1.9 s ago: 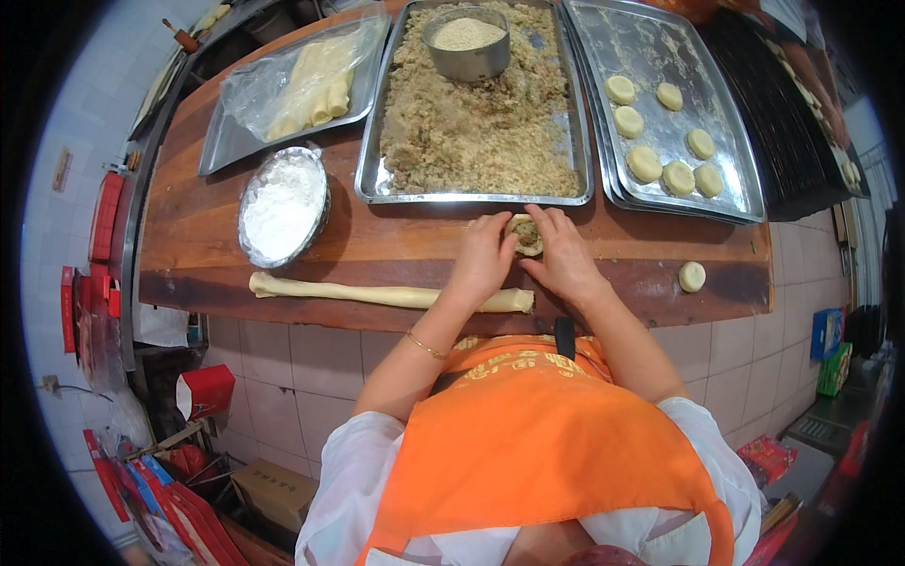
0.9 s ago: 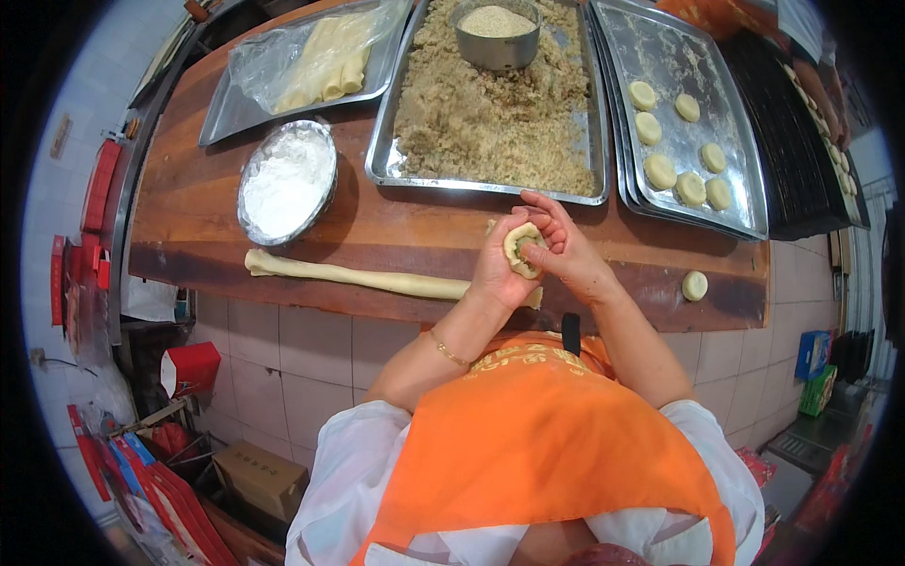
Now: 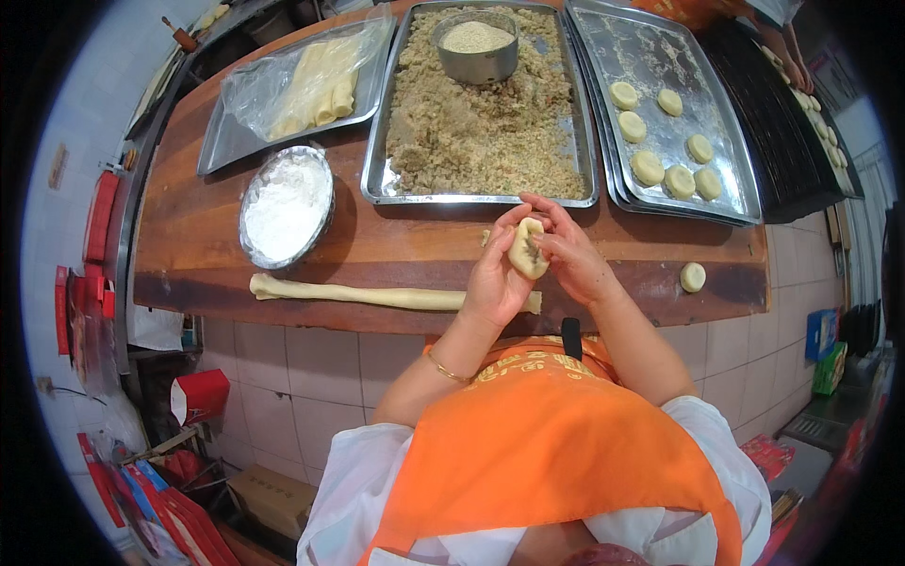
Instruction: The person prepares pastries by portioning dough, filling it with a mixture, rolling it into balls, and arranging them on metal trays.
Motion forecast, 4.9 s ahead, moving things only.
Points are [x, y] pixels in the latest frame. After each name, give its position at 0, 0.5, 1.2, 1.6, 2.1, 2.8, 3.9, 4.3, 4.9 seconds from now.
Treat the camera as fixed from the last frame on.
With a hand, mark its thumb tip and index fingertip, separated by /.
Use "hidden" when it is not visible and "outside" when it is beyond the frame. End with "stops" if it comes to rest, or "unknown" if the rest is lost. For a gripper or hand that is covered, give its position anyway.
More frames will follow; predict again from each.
round filled pastry: [529, 249] [521, 251] [531, 250] [534, 253] [550, 261] [552, 271] [554, 262] [553, 251] [521, 251]
left hand: [497, 221]/[529, 213] [499, 222]/[528, 221] [508, 231]/[535, 214] [525, 236]/[554, 228] [519, 240]/[563, 234] [532, 258]/[562, 250] [542, 257]/[575, 247] [528, 231]/[562, 231] [493, 240]/[533, 230]
right hand: [527, 238]/[523, 198] [520, 245]/[513, 201] [515, 256]/[505, 219] [516, 261]/[505, 203] [537, 267]/[519, 251] [553, 250]/[500, 227] [567, 243]/[515, 231] [557, 240]/[570, 223] [560, 248]/[553, 240]

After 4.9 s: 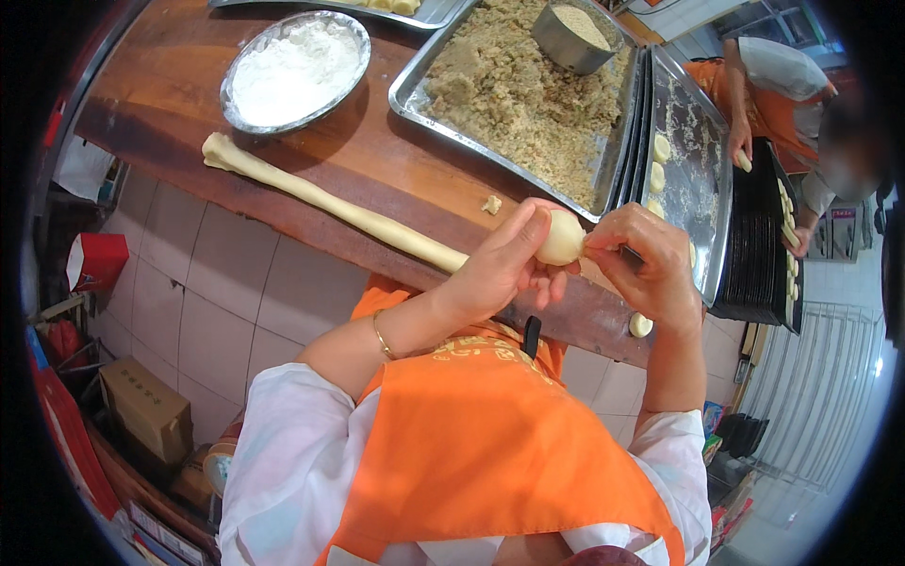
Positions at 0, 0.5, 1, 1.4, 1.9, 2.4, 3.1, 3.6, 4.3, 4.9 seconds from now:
round filled pastry: [559, 238] [552, 248] [507, 238] [436, 202] [423, 202] [411, 203] [409, 185] [543, 264] [623, 304] [623, 304]
left hand: [540, 214]/[573, 223] [547, 215]/[573, 227] [515, 256]/[534, 221] [447, 191]/[445, 165] [424, 148]/[390, 132] [422, 152]/[393, 141] [415, 194]/[400, 151] [535, 209]/[569, 252] [451, 286]/[471, 250] [469, 274]/[477, 271]
right hand: [595, 252]/[600, 243] [583, 263]/[585, 254] [562, 236]/[569, 228] [539, 266]/[540, 251] [577, 279]/[579, 270] [575, 283]/[578, 273] [551, 295]/[550, 286] [541, 283]/[579, 241] [494, 288]/[506, 265] [484, 288]/[495, 279]

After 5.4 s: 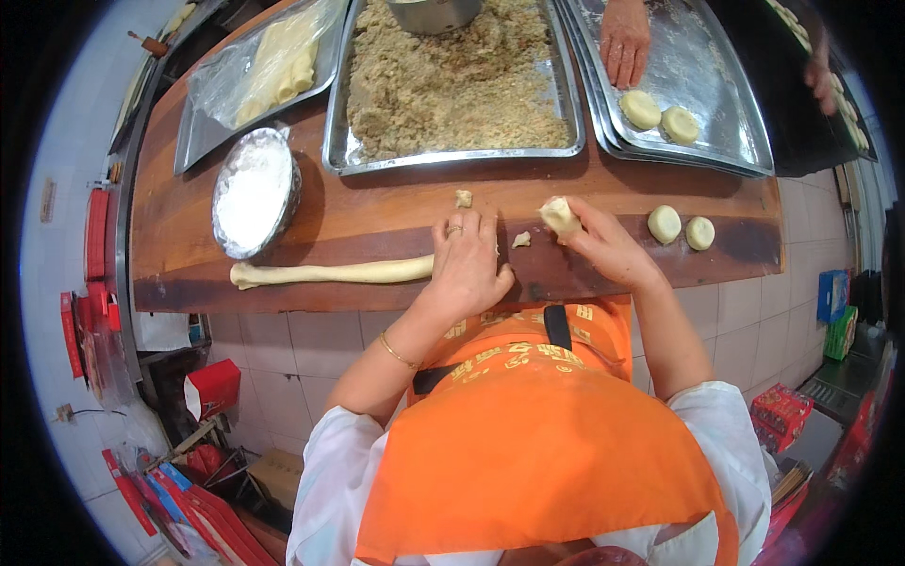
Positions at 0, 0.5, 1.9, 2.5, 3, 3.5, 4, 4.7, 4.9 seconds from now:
dough piece for a pastry wrapper: [560, 218] [550, 233] [561, 243] [554, 254] [552, 214] [575, 238] [531, 235] [484, 202] [470, 178]
left hand: [500, 251]/[493, 219] [538, 225]/[539, 218] [556, 217]/[556, 204] [607, 234]/[631, 191] [620, 264]/[642, 217] [565, 235]/[580, 204] [523, 237]/[525, 222] [474, 205]/[479, 185] [464, 175]/[480, 157]
right hand: [565, 235]/[551, 211] [572, 255]/[559, 212] [634, 246]/[629, 225] [658, 241]/[654, 222] [660, 263]/[654, 244] [567, 137]/[558, 119] [522, 113]/[518, 90] [500, 60]/[501, 74] [492, 59]/[492, 78]

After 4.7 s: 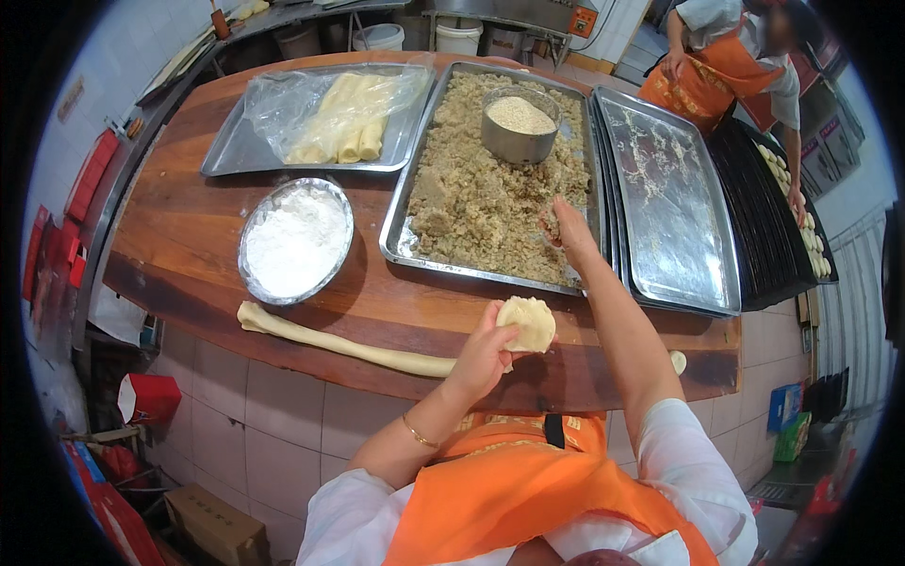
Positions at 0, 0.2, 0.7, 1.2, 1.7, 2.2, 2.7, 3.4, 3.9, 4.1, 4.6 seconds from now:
dough piece for a pastry wrapper: [526, 324] [519, 302] [506, 279] [518, 247] [524, 225] [527, 219] [507, 237] [533, 242] stops
lump of brown filling: [552, 228] [546, 223] [565, 209] [559, 215] [537, 232] [529, 222] [505, 239] [529, 245] [534, 245] hidden hidden
left hand: [519, 326]/[523, 309] [515, 299]/[528, 286] [505, 267]/[514, 257] [514, 236]/[522, 229] [524, 214]/[538, 211] [499, 192]/[532, 196] [484, 204]/[502, 207] [511, 210]/[536, 209] [520, 214]/[538, 217] [519, 218]/[530, 226] [525, 224]/[550, 218]
right hand: [547, 199]/[542, 210] [544, 197]/[537, 213] [579, 188]/[555, 194] [569, 189]/[554, 204] [537, 240]/[537, 214] [529, 232]/[539, 219] [545, 222]/[558, 191] [536, 227]/[531, 194] [537, 237]/[529, 199] [521, 253]/[514, 209] [529, 250]/[532, 211]

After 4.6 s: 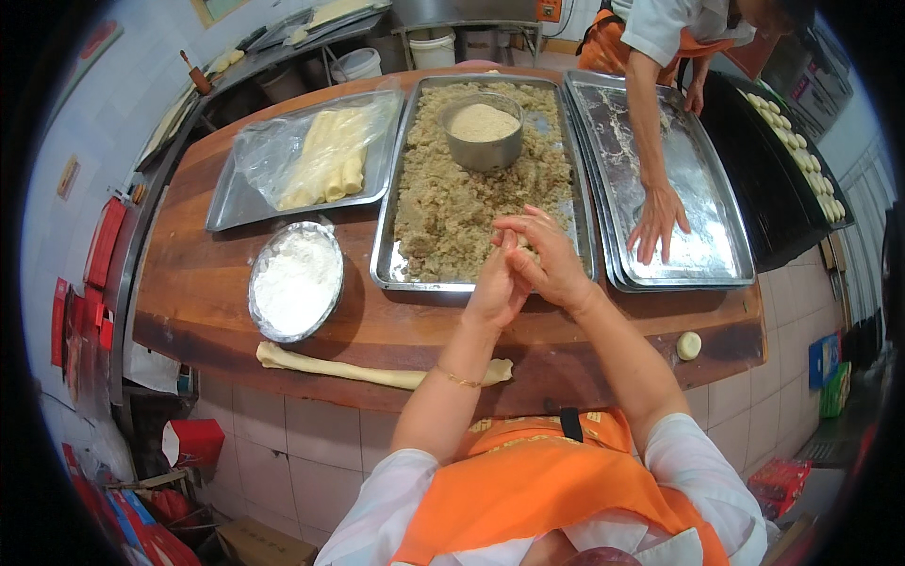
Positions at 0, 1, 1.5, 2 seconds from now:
dough piece for a pastry wrapper: [515, 252] [533, 269] [531, 283] [549, 294]
left hand: [501, 232]/[528, 220] [499, 265]/[529, 260] [492, 266]/[530, 268] [521, 284]/[549, 274]
right hand: [506, 258]/[502, 220] [517, 269]/[510, 222] [517, 269]/[492, 266] [546, 264]/[511, 277]

